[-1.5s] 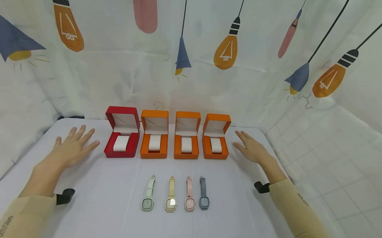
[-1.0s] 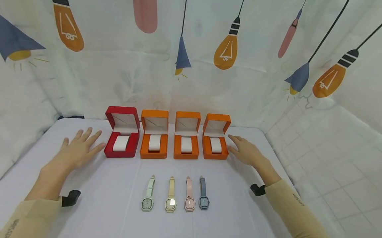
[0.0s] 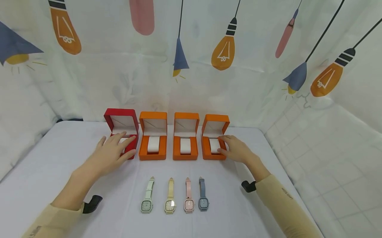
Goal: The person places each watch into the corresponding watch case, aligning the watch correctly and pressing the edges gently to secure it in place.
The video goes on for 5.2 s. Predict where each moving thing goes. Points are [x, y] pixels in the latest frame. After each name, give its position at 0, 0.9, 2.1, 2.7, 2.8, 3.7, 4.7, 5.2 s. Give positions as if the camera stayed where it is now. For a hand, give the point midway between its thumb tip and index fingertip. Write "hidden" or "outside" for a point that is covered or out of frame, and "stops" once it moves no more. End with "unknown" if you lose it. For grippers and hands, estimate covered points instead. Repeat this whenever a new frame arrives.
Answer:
left hand: [127, 147] [152, 157] [183, 175] [186, 183] [186, 184] [191, 186] [196, 193] [198, 197]

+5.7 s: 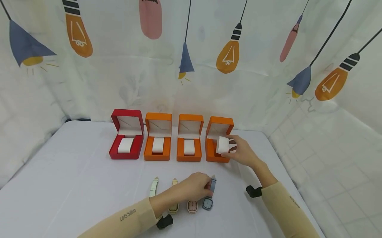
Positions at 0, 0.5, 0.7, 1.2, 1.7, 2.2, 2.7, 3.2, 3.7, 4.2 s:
blue wristwatch: [209, 198] [210, 192] [209, 189] [205, 178] [199, 171] [193, 164] [193, 162] stops
white watch cushion: [223, 145] [222, 144] [222, 144] [220, 145] [215, 148] [209, 152] [203, 156] [202, 158] stops
left hand: [204, 196] [206, 192] [205, 188] [201, 178] [194, 169] [189, 161] [188, 157] stops
right hand: [218, 147] [218, 145] [217, 145] [216, 146] [210, 149] [205, 153] [200, 157] [197, 158] stops

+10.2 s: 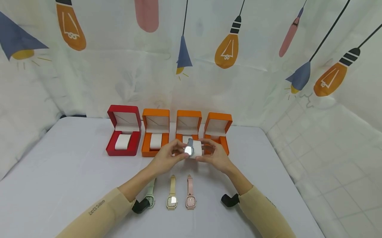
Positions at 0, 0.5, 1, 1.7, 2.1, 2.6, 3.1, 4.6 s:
white watch cushion: [196, 149] [195, 148] [195, 148] [193, 147] [191, 147] [189, 147] stops

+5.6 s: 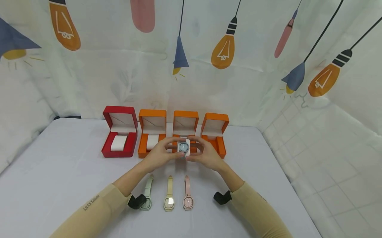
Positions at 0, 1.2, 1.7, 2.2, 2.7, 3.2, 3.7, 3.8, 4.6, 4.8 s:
blue wristwatch: [184, 147] [182, 147] [182, 147] [182, 148] [185, 148] [195, 146] [206, 142] [209, 142] [215, 141] [215, 141]
white watch cushion: [184, 148] [182, 148] [182, 149] [182, 149] [185, 149] [194, 147] [206, 144] [208, 143] [215, 143] [215, 142]
left hand: [178, 148] [177, 147] [176, 148] [175, 147] [176, 148] [175, 150] [176, 154] [176, 154] [176, 157] [176, 158]
right hand: [180, 149] [178, 149] [178, 150] [178, 150] [181, 150] [191, 148] [203, 144] [205, 144] [211, 142] [211, 142]

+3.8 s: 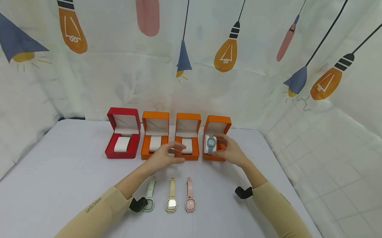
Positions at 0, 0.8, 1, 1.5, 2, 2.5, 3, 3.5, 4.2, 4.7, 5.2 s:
left hand: [179, 156] [179, 159] [179, 159] [179, 160] [180, 160] [181, 160] [182, 159] [186, 155] [191, 148] [196, 141] [200, 136]
right hand: [207, 145] [214, 144] [214, 144] [213, 145] [212, 146] [212, 147] [216, 144] [225, 131] [228, 118] [223, 116] [221, 118]

